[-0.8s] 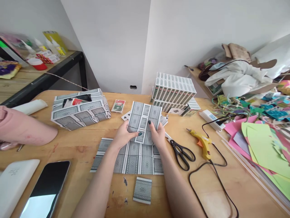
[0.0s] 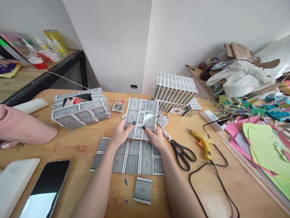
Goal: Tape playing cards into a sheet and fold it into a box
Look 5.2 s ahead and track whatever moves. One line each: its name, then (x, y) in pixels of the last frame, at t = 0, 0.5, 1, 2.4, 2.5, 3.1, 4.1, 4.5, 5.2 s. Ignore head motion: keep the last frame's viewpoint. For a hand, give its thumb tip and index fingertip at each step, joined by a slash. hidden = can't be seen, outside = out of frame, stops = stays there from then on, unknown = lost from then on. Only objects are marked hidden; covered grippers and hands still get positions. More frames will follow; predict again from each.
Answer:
small taped playing card sheet: (141, 119) (142, 119) (142, 118) (143, 126) (143, 126) (137, 121) (141, 118) (145, 122) (139, 126)
left hand: (134, 123)/(134, 120) (135, 123)/(133, 119) (136, 123)/(134, 118) (135, 122)/(136, 121) (135, 122)/(136, 122) (131, 119)/(131, 118) (135, 122)/(134, 118) (139, 125)/(138, 122) (139, 128)/(137, 123)
right hand: (144, 128)/(144, 133) (144, 127)/(144, 131) (147, 126)/(145, 127) (149, 124)/(148, 122) (149, 125)/(148, 122) (143, 129)/(142, 128) (144, 127)/(144, 129) (150, 123)/(149, 121) (145, 128)/(142, 124)

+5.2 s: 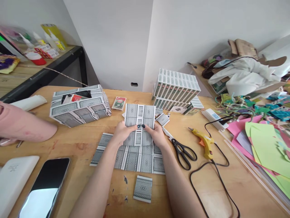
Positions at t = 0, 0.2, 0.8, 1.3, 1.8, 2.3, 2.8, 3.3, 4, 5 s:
small taped playing card sheet: (140, 125) (139, 125) (139, 125) (142, 126) (142, 126) (142, 125) (143, 118) (143, 117) (143, 118) (134, 126)
left hand: (139, 126)/(137, 122) (139, 126)/(137, 122) (139, 126)/(137, 121) (137, 120)/(136, 115) (137, 121)/(137, 116) (137, 121)/(137, 116) (136, 120)/(137, 118) (136, 120)/(135, 116) (137, 121)/(135, 118) (126, 116)/(127, 114)
right hand: (145, 126)/(142, 123) (145, 126)/(141, 122) (145, 126)/(142, 122) (147, 124)/(145, 121) (147, 125)/(146, 121) (147, 124)/(146, 121) (146, 126)/(146, 122) (148, 123)/(147, 120) (148, 124)/(148, 119) (143, 130)/(141, 129)

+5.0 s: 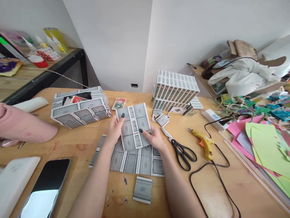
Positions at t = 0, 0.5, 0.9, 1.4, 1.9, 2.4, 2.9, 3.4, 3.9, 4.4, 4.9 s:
small taped playing card sheet: (134, 127) (138, 142) (139, 143) (139, 143) (138, 141) (139, 132) (140, 133) (137, 129) (139, 120) (142, 118) (142, 118)
left hand: (126, 117)/(127, 115) (134, 122)/(133, 120) (134, 123)/(134, 121) (135, 123)/(134, 122) (136, 123)/(135, 120) (133, 121)/(134, 122) (134, 122)/(133, 125) (131, 119)/(132, 119) (133, 120)/(134, 118) (138, 127)/(136, 124) (139, 127)/(136, 124)
right hand: (142, 130)/(140, 130) (146, 124)/(144, 122) (145, 125)/(143, 123) (145, 126)/(142, 123) (146, 124)/(144, 121) (144, 126)/(141, 124) (144, 126)/(142, 122) (144, 127)/(141, 124) (145, 126)/(142, 123) (148, 124)/(146, 121) (147, 125)/(145, 121)

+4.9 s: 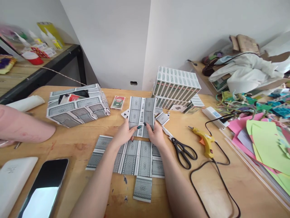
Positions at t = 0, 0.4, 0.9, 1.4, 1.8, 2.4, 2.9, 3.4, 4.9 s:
small taped playing card sheet: (142, 117) (143, 115) (144, 116) (140, 118) (139, 135) (138, 139) (139, 140) (140, 140) (137, 120)

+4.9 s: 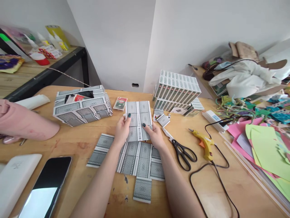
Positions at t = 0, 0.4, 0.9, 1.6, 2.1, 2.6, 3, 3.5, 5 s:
small taped playing card sheet: (138, 121) (142, 118) (142, 119) (143, 119) (143, 119) (144, 114) (143, 136) (140, 141) (135, 131)
left hand: (131, 117)/(132, 118) (137, 121)/(136, 120) (138, 123)/(135, 121) (139, 123)/(136, 123) (139, 123)/(137, 121) (139, 124)/(138, 117) (134, 126)/(138, 123) (136, 122)/(137, 119) (130, 126)/(127, 119)
right hand: (145, 125)/(143, 122) (148, 123)/(146, 119) (148, 124)/(146, 118) (147, 124)/(146, 118) (148, 124)/(147, 117) (152, 123)/(150, 118) (149, 124)/(149, 117) (147, 123)/(143, 120) (148, 126)/(145, 123)

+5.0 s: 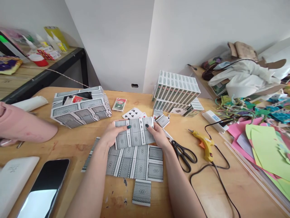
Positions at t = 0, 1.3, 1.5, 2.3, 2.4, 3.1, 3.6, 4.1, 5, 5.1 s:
small taped playing card sheet: (135, 133) (137, 134) (136, 133) (136, 137) (136, 137) (136, 137) (138, 132) (133, 123) (140, 127) (140, 127)
left hand: (129, 127)/(126, 120) (136, 129)/(138, 119) (135, 128)/(138, 117) (129, 124)/(128, 126) (129, 124)/(127, 127) (129, 124)/(127, 128) (121, 116)/(126, 122) (129, 123)/(131, 120) (134, 122)/(134, 120) (134, 122)/(134, 120)

